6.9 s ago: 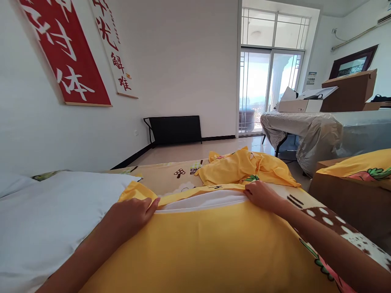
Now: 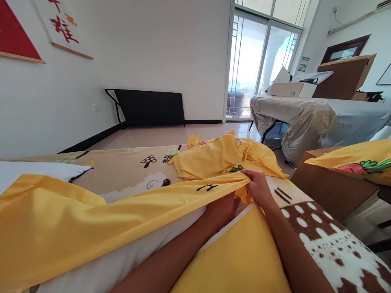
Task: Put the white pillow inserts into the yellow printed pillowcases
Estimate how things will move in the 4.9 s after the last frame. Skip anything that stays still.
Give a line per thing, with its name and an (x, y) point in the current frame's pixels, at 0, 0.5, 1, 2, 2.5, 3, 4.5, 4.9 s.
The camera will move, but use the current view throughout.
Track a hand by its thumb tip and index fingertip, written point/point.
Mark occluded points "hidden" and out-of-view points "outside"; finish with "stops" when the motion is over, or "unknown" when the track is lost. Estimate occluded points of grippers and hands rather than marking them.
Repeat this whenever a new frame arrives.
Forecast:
yellow printed pillowcase: (150, 218) (147, 215) (152, 209) (159, 205) (158, 208) (151, 210) (147, 216) (145, 219)
white pillow insert: (119, 260) (132, 253) (147, 241) (170, 227) (204, 230) (145, 240) (131, 253) (123, 256)
left hand: (238, 197)/(239, 188) (237, 189)/(236, 183) (238, 194)/(238, 186) (225, 202)/(234, 195) (231, 195)/(231, 186) (229, 191)/(227, 182) (234, 186)/(233, 179) (233, 187)/(231, 179)
right hand: (243, 183)/(233, 174) (243, 184)/(233, 179) (242, 187)/(229, 183) (240, 183)/(230, 178) (239, 183)/(229, 178) (240, 184)/(230, 175) (235, 185)/(229, 184) (237, 186)/(228, 182)

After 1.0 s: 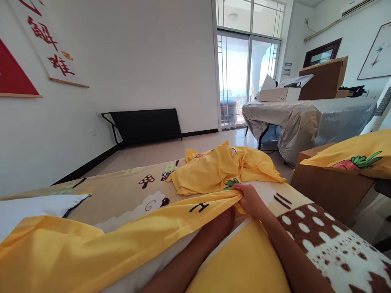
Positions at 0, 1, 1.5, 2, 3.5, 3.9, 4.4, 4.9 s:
yellow printed pillowcase: (150, 236) (158, 231) (156, 233) (150, 237) (145, 244) stops
white pillow insert: (147, 271) (170, 253) (205, 251) (144, 271) (131, 287) (123, 292) stops
left hand: (237, 207)/(236, 198) (224, 217)/(233, 208) (230, 209)/(229, 199) (227, 205)/(225, 195) (231, 199)/(230, 192) stops
right hand: (239, 200)/(226, 197) (237, 196)/(226, 192) (236, 196)/(226, 192) (237, 196)/(226, 188) (232, 199)/(226, 198) (234, 199)/(225, 196) (236, 199)/(225, 192) (233, 202)/(221, 197)

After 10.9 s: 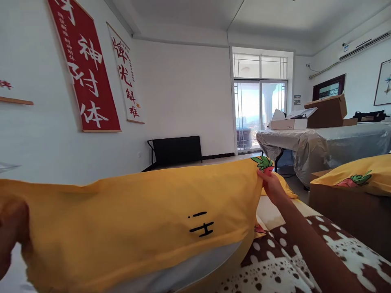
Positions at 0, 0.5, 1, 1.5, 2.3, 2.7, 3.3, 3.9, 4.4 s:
yellow printed pillowcase: (144, 228) (143, 211) (170, 222) (191, 215) (200, 208) (212, 202) (217, 203) stops
white pillow insert: (177, 274) (187, 267) (201, 265) (232, 259) (241, 243) hidden hidden hidden hidden
right hand: (256, 170)/(253, 171) (256, 139)/(252, 141) (243, 146)/(242, 152) (257, 162)/(249, 163) (252, 184)/(254, 192) (252, 186)/(250, 188) (262, 188)/(264, 195) (265, 182)/(263, 188) (268, 180)/(265, 187)

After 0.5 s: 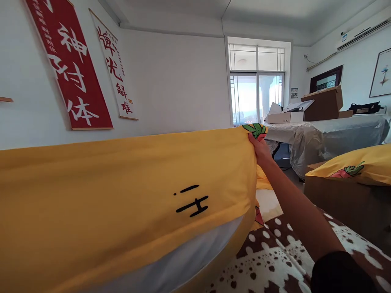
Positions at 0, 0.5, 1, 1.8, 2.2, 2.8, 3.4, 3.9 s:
yellow printed pillowcase: (131, 212) (160, 221) (182, 213) (193, 206) (204, 199) (209, 199) stops
white pillow insert: (180, 265) (193, 262) (224, 256) (234, 238) hidden hidden hidden hidden
right hand: (249, 133)/(246, 135) (236, 141)/(235, 147) (250, 157)/(243, 158) (246, 179)/(248, 187) (246, 181)/(244, 183) (255, 183)/(258, 190) (259, 177)/(257, 182) (262, 174)/(259, 181)

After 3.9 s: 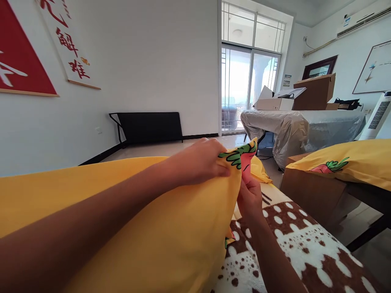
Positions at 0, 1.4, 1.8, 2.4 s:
yellow printed pillowcase: (131, 232) (128, 237) (129, 237) (125, 239)
left hand: (229, 172)/(219, 174) (215, 175)/(204, 181) (219, 188)/(201, 185) (157, 199)/(185, 186)
right hand: (236, 179)/(230, 187) (214, 191)/(211, 183) (224, 182)/(219, 187) (229, 175)/(226, 171)

